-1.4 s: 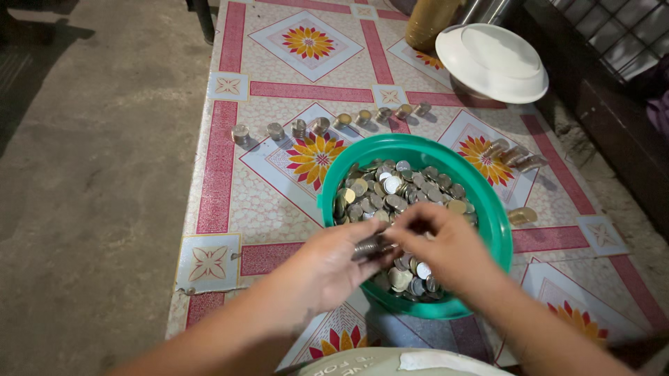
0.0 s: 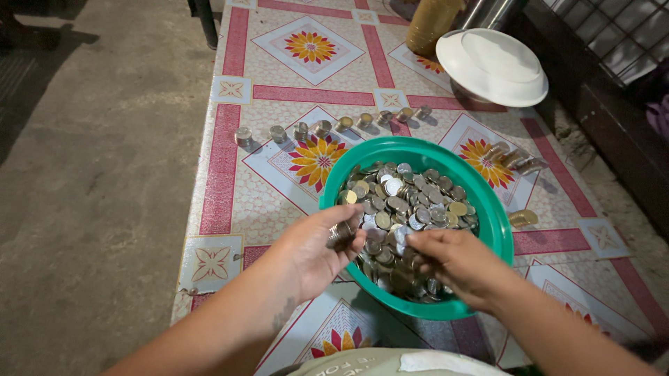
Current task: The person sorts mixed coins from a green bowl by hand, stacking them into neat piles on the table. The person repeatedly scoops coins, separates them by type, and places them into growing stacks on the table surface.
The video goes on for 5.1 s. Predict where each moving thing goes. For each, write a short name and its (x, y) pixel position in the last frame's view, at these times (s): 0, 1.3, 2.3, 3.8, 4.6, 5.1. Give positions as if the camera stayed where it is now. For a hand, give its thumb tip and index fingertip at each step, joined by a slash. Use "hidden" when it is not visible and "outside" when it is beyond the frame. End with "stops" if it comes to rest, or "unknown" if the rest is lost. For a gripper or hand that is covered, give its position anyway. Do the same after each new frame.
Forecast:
stack of silver coins: (341, 234) (392, 229) (399, 234) (422, 220) (480, 192) (470, 210)
left hand: (349, 209)/(359, 212) (390, 202)/(403, 208) (412, 206)/(425, 215) (429, 196)/(439, 198) (489, 176)/(494, 178) (487, 188)/(491, 190)
right hand: (413, 237)/(407, 247) (411, 228)/(407, 213) (466, 233)/(456, 223) (490, 177)/(480, 180) (518, 154)/(500, 165) (495, 183)/(483, 185)

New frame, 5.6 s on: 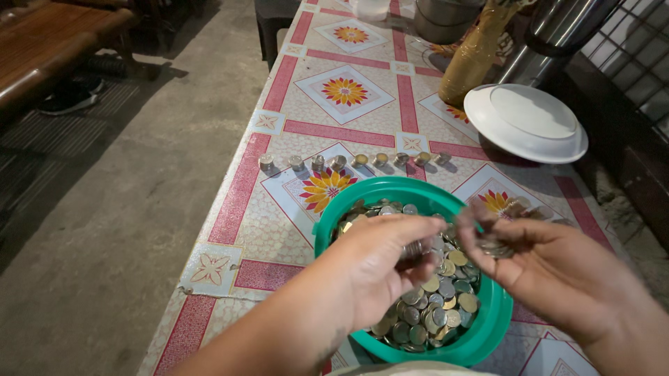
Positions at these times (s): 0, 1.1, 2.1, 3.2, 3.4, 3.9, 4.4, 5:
stack of silver coins: (416, 249) hidden (439, 207) (429, 221) (444, 222) (445, 222) (440, 233) (445, 240)
left hand: (435, 224)/(433, 231) (479, 198)/(460, 200) (452, 216)/(452, 210) (447, 234)/(452, 227) (440, 222)/(449, 225) (448, 234)/(456, 225) (446, 243)/(457, 236) (437, 247)/(442, 230)
right hand: (508, 225)/(485, 216) (547, 186)/(471, 185) (505, 209)/(470, 212) (470, 226)/(452, 229) (480, 212)/(464, 223) (482, 215)/(471, 228) (467, 231)/(452, 236) (470, 236)/(456, 240)

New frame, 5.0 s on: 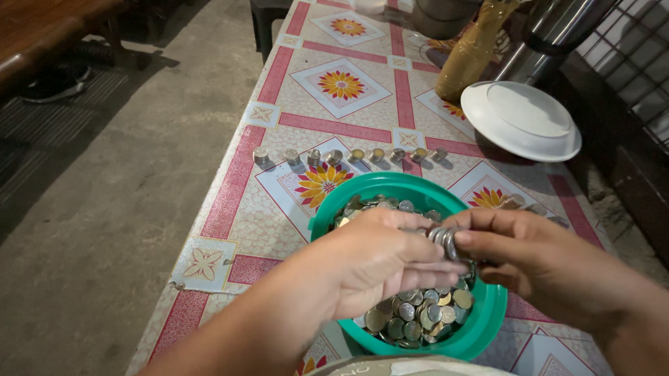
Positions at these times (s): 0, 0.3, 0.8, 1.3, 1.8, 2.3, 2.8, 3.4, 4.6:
stack of silver coins: (445, 241) (494, 207) (488, 191) (456, 158) (433, 135) (428, 143) (427, 142) (431, 152) (431, 152)
left hand: (437, 248)/(441, 231) (416, 257)/(432, 252) (375, 284)/(383, 283) (384, 280)/(393, 279) (383, 284)/(387, 285) (380, 283)/(384, 287) (382, 273)/(388, 276) (366, 213)/(385, 227) (340, 283)/(347, 284)
right hand: (469, 237)/(454, 241) (503, 197)/(481, 201) (486, 175)/(476, 181) (469, 131)/(464, 130) (434, 141)/(430, 129) (427, 147)/(424, 137) (424, 148)/(425, 139) (460, 170)/(454, 168) (482, 278)/(478, 272)

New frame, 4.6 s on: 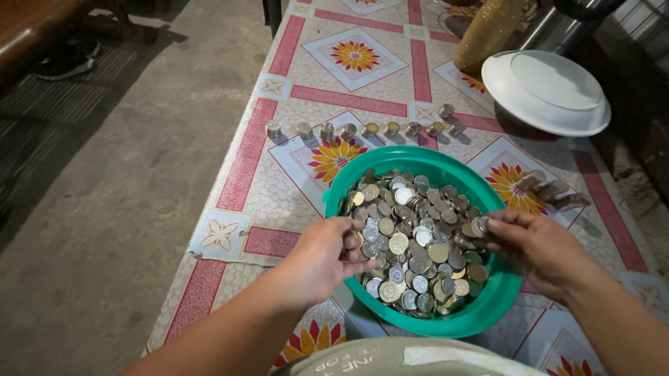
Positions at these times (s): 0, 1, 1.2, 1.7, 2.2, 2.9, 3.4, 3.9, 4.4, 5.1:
right hand: (493, 224)/(489, 220) (470, 238)/(473, 221) (467, 236)/(480, 227) (498, 216)/(497, 232) (470, 279)/(492, 273) (439, 246)/(439, 236) (450, 237)/(452, 234) (426, 207)/(423, 212) (385, 233)/(393, 215) (419, 195)/(418, 206)

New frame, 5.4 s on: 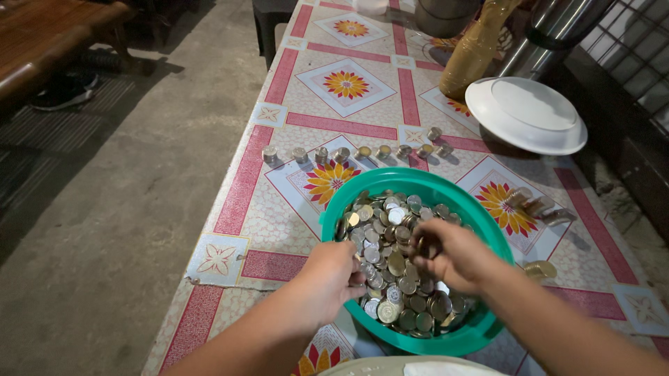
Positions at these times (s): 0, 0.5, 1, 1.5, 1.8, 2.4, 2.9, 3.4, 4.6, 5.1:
bunch of gold coins: (426, 249) hidden hidden hidden hidden hidden hidden (452, 255) (449, 229) (450, 235)
left hand: (355, 250)/(358, 256) (357, 250)/(359, 256) (355, 248)/(359, 254) (354, 251)/(356, 253) (358, 248)/(360, 254) (367, 248)/(370, 255) (343, 227)/(342, 225) (344, 236)/(342, 232) (398, 209)/(389, 206) (391, 229)/(377, 222)
right hand: (418, 223)/(415, 233) (397, 251)/(400, 250) (362, 209)/(365, 214) (356, 221)/(361, 212) (353, 225)/(360, 217) (371, 213)/(371, 200) (375, 226)/(382, 221) (453, 235)/(442, 230) (441, 200)/(434, 211) (409, 223)/(408, 216)

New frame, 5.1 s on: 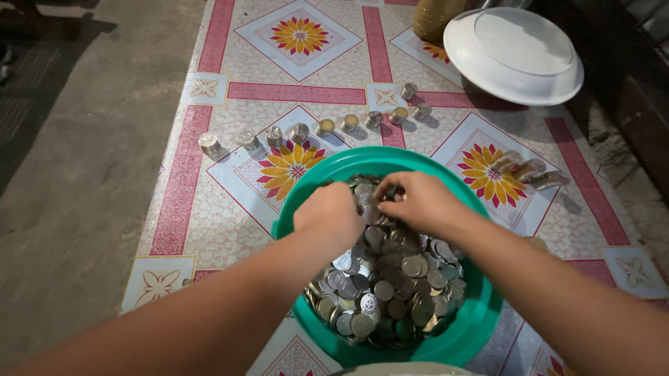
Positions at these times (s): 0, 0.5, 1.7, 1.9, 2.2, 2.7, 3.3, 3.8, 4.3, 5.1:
bunch of gold coins: (428, 225) (430, 234) (453, 268) (459, 271) (460, 278) (450, 284) (463, 274) (519, 271) (472, 250) (446, 259)
left hand: (360, 223)/(344, 215) (358, 239)/(340, 239) (383, 233)/(392, 212) (375, 237)/(382, 211) (375, 228)/(376, 212) (383, 251)/(377, 224) (460, 262)/(435, 247) (362, 246)/(372, 216) (425, 207)/(445, 223) (438, 203)/(472, 216)
right hand: (382, 212)/(381, 201) (415, 213)/(417, 219) (448, 250)/(430, 247) (451, 251)/(432, 253) (453, 252)/(432, 260) (451, 258)/(424, 261) (472, 254)/(453, 251) (509, 255)/(490, 249) (454, 271)/(433, 242) (441, 278)/(424, 238)

